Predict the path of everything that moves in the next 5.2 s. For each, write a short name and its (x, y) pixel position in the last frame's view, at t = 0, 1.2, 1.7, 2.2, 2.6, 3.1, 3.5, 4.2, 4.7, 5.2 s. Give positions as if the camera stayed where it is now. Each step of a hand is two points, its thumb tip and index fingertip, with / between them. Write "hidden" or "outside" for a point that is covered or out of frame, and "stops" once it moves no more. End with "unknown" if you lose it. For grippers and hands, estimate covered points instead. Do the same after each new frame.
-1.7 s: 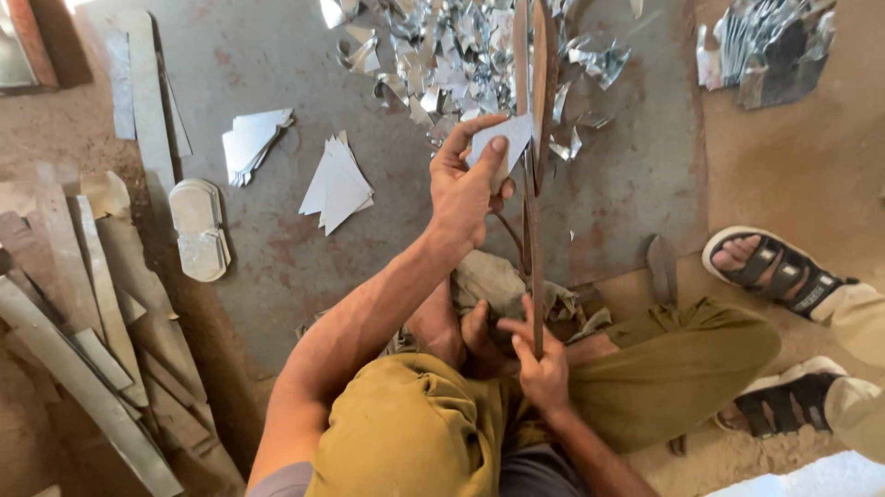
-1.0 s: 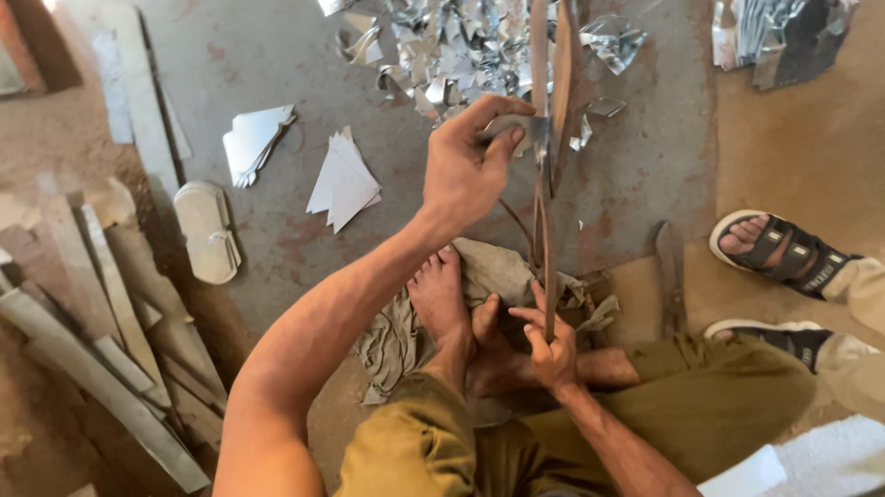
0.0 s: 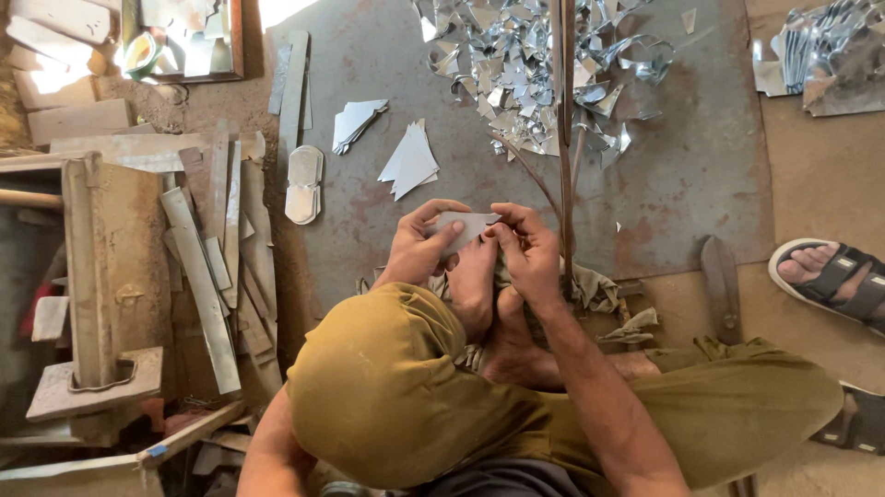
triangular sheet metal piece: (466, 228) (515, 179) (482, 83) (506, 148) (520, 193) (526, 200) (554, 204) (553, 134) (580, 43) (584, 52)
left hand: (460, 223)/(467, 213) (511, 176)/(519, 167) (492, 85)/(502, 69) (508, 142)/(517, 127) (518, 192)/(529, 183) (517, 198)/(525, 191) (512, 205)/(515, 178) (519, 147)/(520, 149) (566, 61)/(560, 58) (577, 70)/(570, 71)

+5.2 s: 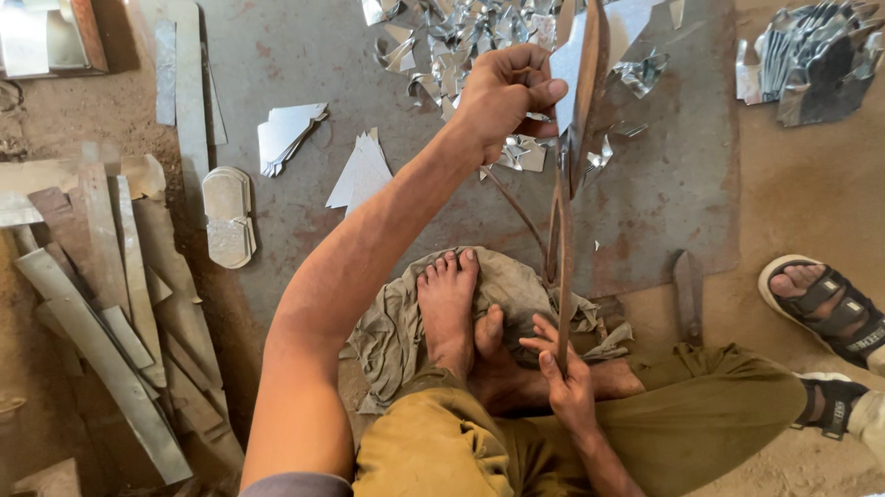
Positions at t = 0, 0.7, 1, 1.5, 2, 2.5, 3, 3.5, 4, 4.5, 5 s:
large rusty metal shears: (566, 182) (565, 184) (566, 182) (561, 185) (560, 169) (561, 162) (556, 139) (555, 151) (561, 165) (558, 171) (557, 171)
triangular sheet metal piece: (575, 62) (576, 73) (577, 60) (572, 71) (566, 51) hidden hidden hidden (609, 114) (606, 126) (605, 133)
left hand: (565, 84)/(557, 85) (571, 81)/(555, 90) (570, 82)/(552, 89) (570, 87)/(550, 93) (564, 56)/(550, 61) (593, 66)/(609, 64) (581, 75)/(606, 70) (584, 96)/(606, 88) (590, 86)/(609, 82) (585, 90)/(604, 94) (595, 96)/(605, 91)
right hand: (543, 352)/(526, 340) (537, 345)/(539, 314) (530, 341)/(536, 307) (535, 345)/(523, 320) (542, 324)/(529, 313) (536, 322)/(525, 305) (530, 322)/(522, 306) (529, 323)/(520, 308) (535, 333)/(527, 312) (534, 332)/(531, 304) (533, 347)/(520, 332)

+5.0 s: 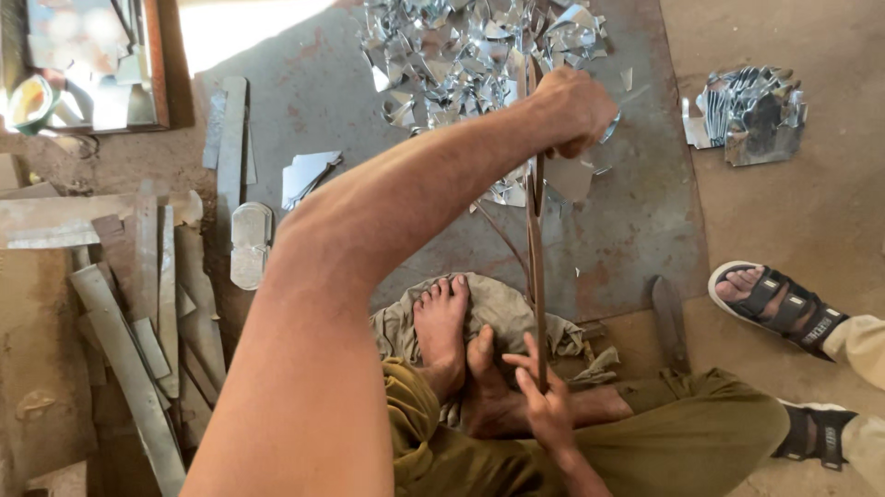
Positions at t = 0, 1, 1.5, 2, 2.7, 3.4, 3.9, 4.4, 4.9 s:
large rusty metal shears: (535, 207) (531, 195) (517, 202) stops
triangular sheet metal piece: (571, 173) outside (426, 253) (452, 258) (441, 248) (430, 238) (434, 243) (348, 171) (315, 162)
left hand: (560, 144)/(568, 140) outside (420, 256)/(416, 252) (445, 262)/(442, 258) (469, 322)/(489, 308) (423, 243)/(421, 236) (436, 250)/(426, 230) (346, 196)/(340, 169) (311, 187)/(311, 145)
right hand: (523, 370)/(511, 357) (518, 355)/(521, 329) (462, 296)/(462, 273) (482, 287)/(478, 288) (489, 314)/(482, 312) (459, 285)/(459, 265) (468, 290)/(465, 268) (470, 317)/(473, 292) (506, 348)/(511, 328)

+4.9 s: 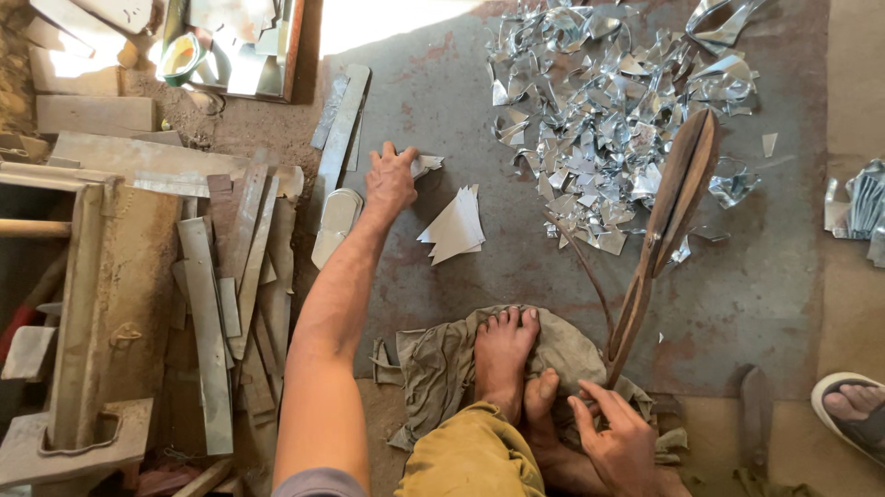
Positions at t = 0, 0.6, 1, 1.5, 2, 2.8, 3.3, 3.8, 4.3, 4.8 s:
stack of triangular metal sheets: (455, 225) (465, 221) (463, 221) (460, 219) (500, 241) (551, 324) (554, 328) (544, 329) (528, 330) (520, 321)
left hand: (406, 187)/(417, 146) (474, 238)/(450, 211) (468, 242)/(445, 212) (462, 232)/(445, 213) (507, 244)/(481, 221) (564, 304)/(571, 304) (564, 322)/(572, 306) (556, 320)/(561, 303) (537, 313)/(538, 302) (527, 307)/(526, 304)
right hand: (574, 403)/(584, 382) (563, 403)/(572, 386) (562, 401)/(569, 383) (493, 322)/(500, 309) (533, 336)/(537, 324) (547, 365)/(561, 333) (565, 354)/(578, 321) (561, 351)/(566, 336) (558, 344)/(560, 343) (547, 339)/(551, 335)

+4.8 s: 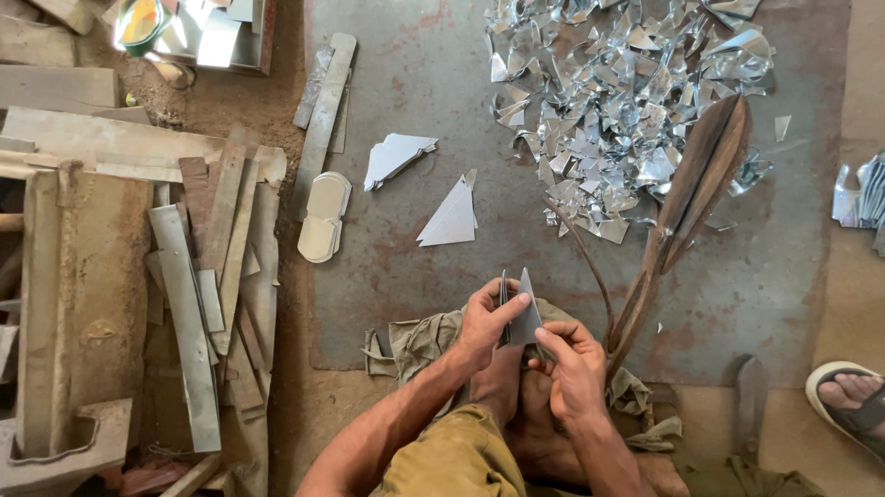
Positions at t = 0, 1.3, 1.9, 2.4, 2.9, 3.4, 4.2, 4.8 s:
stack of triangular metal sheets: (517, 312) (517, 313) (541, 322) (540, 316) (528, 314) (544, 316) (546, 335) (559, 328)
left hand: (524, 297)/(523, 293) (531, 297)/(543, 277) (558, 322)/(563, 280) (555, 317)/(553, 279) (543, 301)/(545, 277) (546, 291)/(553, 284) (545, 295)/(538, 271) (556, 309)/(560, 276)
right hand: (545, 331)/(548, 326) (521, 366)/(535, 329) (552, 363)/(565, 346) (559, 352)/(563, 335) (604, 348)/(602, 335) (552, 365)/(571, 319) (569, 359)/(576, 323) (568, 360)/(582, 317)

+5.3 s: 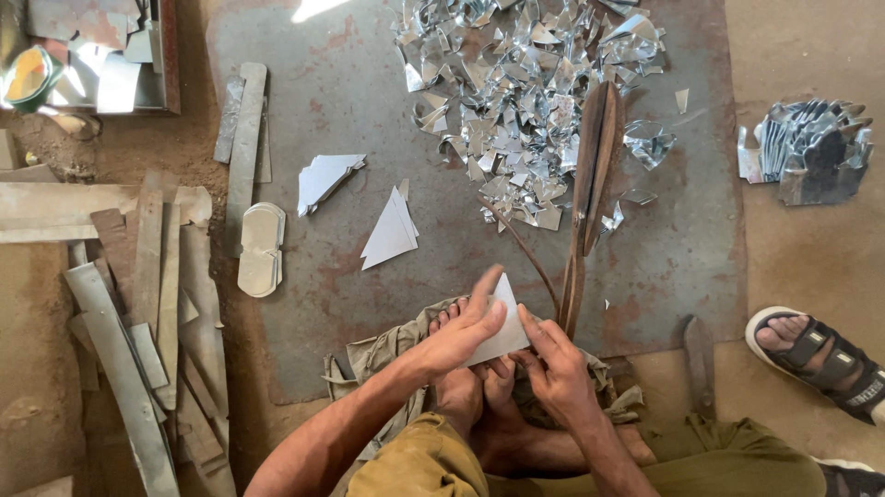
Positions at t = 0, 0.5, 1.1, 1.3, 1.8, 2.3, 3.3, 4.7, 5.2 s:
stack of triangular metal sheets: (501, 326) (506, 324) (507, 321) (516, 325) (509, 333) (496, 349) (512, 326) (568, 159) (573, 151)
left hand: (498, 306)/(495, 271) (505, 317)/(504, 272) (504, 322)/(499, 273) (514, 343)/(512, 282) (506, 342)/(509, 283) (497, 353)/(515, 288) (495, 315)/(500, 278) (569, 199)/(561, 96) (569, 192)/(569, 87)
right hand: (522, 353)/(519, 307) (528, 354)/(524, 308) (518, 351)/(518, 306) (525, 341)/(530, 300) (520, 342)/(522, 302) (501, 410)/(530, 308) (532, 351)/(539, 317) (539, 433)/(544, 431) (544, 392)/(559, 364)

